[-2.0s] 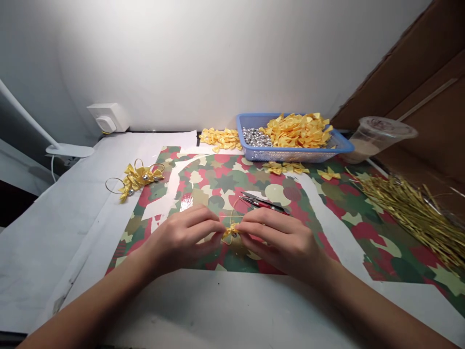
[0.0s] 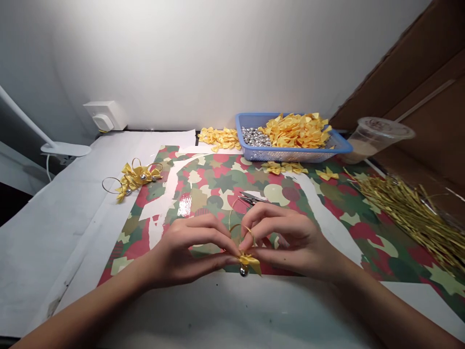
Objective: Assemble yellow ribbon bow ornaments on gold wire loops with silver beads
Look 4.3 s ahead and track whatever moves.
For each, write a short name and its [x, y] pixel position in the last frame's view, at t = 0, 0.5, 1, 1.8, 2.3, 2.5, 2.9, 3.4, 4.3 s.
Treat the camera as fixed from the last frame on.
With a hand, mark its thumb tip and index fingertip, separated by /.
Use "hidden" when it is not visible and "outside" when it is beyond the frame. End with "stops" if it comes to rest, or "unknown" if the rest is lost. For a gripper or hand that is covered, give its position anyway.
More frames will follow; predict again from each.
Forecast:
yellow ribbon bow ornament with gold loop and silver bead: [248, 263] [249, 265] [244, 258] [234, 242] [236, 250] [242, 252] stops
left hand: [235, 258]/[240, 261] [236, 254]/[241, 261] [228, 252]/[236, 260] [226, 241]/[229, 252] [226, 245]/[229, 255] [227, 252]/[234, 254] [230, 247]/[234, 252] [232, 245]/[233, 250] [225, 245]/[234, 247]
right hand: [248, 250]/[243, 256] [249, 255]/[251, 263] [251, 244]/[252, 255] [243, 241]/[243, 249] [242, 239]/[240, 249] [243, 235]/[242, 244] [250, 216]/[242, 225] [249, 252]/[242, 253] [238, 241]/[244, 250]

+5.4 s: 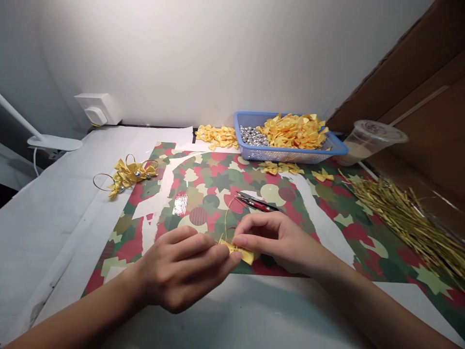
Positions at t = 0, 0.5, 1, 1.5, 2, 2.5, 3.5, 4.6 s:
yellow ribbon bow ornament with gold loop and silver bead: [238, 251] [233, 243] [232, 233] [230, 235] [231, 237] [234, 235] [231, 251] [227, 240]
left hand: [223, 259]/[234, 258] [216, 252]/[232, 250] [218, 235]/[227, 236] [218, 237]/[222, 242] [224, 242]/[224, 245] [230, 237]/[226, 242] [234, 249]/[224, 261] [225, 218]/[220, 224]
right hand: [233, 240]/[239, 249] [239, 241]/[239, 228] [244, 236]/[258, 243] [244, 240]/[254, 255] [243, 244]/[252, 257] [233, 238]/[236, 231] [233, 248]/[238, 241] [235, 238]/[234, 236]

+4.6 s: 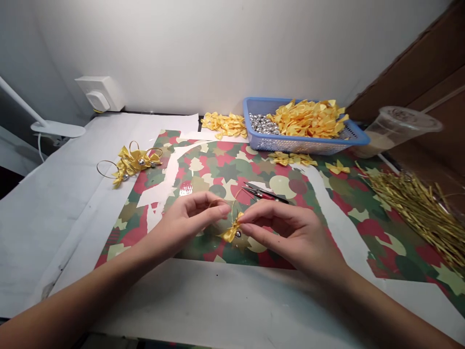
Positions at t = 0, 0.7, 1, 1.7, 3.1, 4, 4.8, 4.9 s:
yellow ribbon bow ornament with gold loop and silver bead: [233, 230] [234, 229] [234, 223] [225, 214] [217, 203] [219, 205] [223, 211] [224, 212]
black thread snips: [265, 193] [265, 193] [265, 193] [265, 193] [260, 199] [272, 202] [265, 216] [265, 216]
left hand: [231, 207]/[226, 213] [231, 210]/[236, 217] [224, 203]/[219, 192] [232, 227]/[229, 212] [225, 214]/[218, 212] [231, 210]/[223, 214] [236, 218]/[228, 220] [236, 219]/[227, 220]
right hand: [242, 228]/[241, 226] [245, 230]/[244, 229] [244, 223]/[243, 224] [242, 224]/[235, 226] [254, 205]/[259, 206] [275, 210]/[260, 202] [267, 222]/[255, 211] [266, 223]/[255, 211]

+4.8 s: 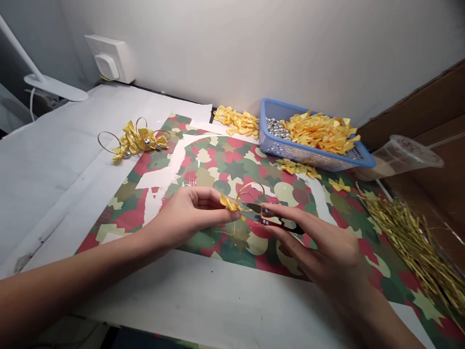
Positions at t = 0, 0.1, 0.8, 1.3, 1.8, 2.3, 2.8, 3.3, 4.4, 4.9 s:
yellow ribbon bow ornament with gold loop and silver bead: [231, 206] [231, 206] [233, 207] [233, 208] [234, 208] [232, 203] [230, 202] [231, 205] [234, 217] [159, 132]
black thread snips: [272, 217] [273, 218] [273, 219] [272, 220] [276, 220] [283, 216] [272, 209] [268, 204] [261, 201] [261, 201]
left hand: [244, 215]/[234, 215] [243, 215]/[233, 215] [245, 216]/[235, 217] [245, 217]/[235, 218] [245, 216]/[234, 217] [244, 215]/[234, 214] [243, 211]/[228, 208] [242, 214]/[231, 215] [243, 227]/[233, 210] [222, 248]/[222, 227]
right hand: [273, 223]/[263, 210] [272, 224]/[263, 210] [274, 227]/[263, 213] [273, 227]/[262, 216] [277, 225]/[266, 215] [283, 223]/[274, 206] [272, 212]/[269, 210] [279, 202]/[272, 198] [250, 228]/[239, 224] [167, 134]/[169, 140]

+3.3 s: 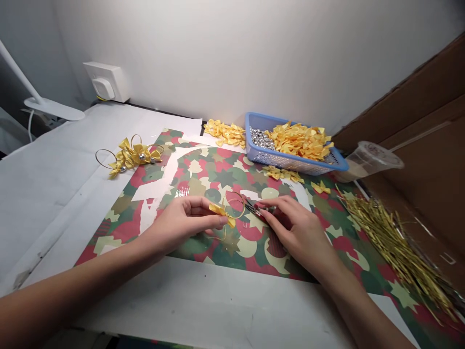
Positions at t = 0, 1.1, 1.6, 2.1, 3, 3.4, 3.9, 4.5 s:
yellow ribbon bow ornament with gold loop and silver bead: [222, 213] [224, 224] [153, 149] [129, 150] stops
left hand: [230, 220]/[221, 222] [231, 233]/[223, 218] [214, 253]/[214, 234] [203, 208]/[207, 204] [176, 167]/[173, 167] [179, 161]/[181, 163] [182, 163]/[185, 161] [237, 194]/[230, 169]
right hand: [265, 208]/[259, 205] [238, 233]/[227, 230] [161, 151]/[164, 156] [123, 212]/[104, 204] [211, 286]/[212, 257] [252, 172]/[244, 171] [224, 190]/[220, 180] [237, 166]/[243, 168]

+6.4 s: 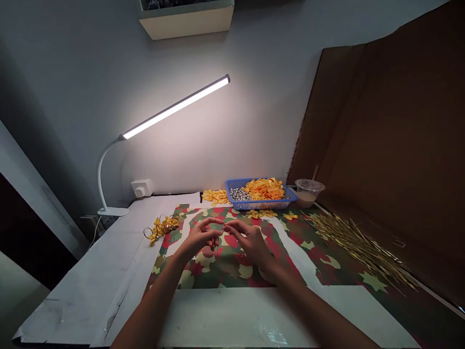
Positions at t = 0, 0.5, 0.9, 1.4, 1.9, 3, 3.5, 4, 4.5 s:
left hand: [224, 232]/[225, 227] [222, 229]/[219, 233] [218, 226]/[214, 234] [216, 218]/[211, 223] [218, 217]/[213, 226] [223, 221]/[218, 228] [223, 224]/[226, 228] [230, 234]/[230, 230] [227, 231]/[226, 231]
right hand: [227, 227]/[223, 231] [224, 229]/[224, 235] [223, 231]/[225, 236] [224, 231]/[223, 237] [225, 231]/[226, 238] [229, 229]/[229, 237] [231, 229]/[229, 235] [230, 231]/[227, 236] [230, 228]/[225, 230]

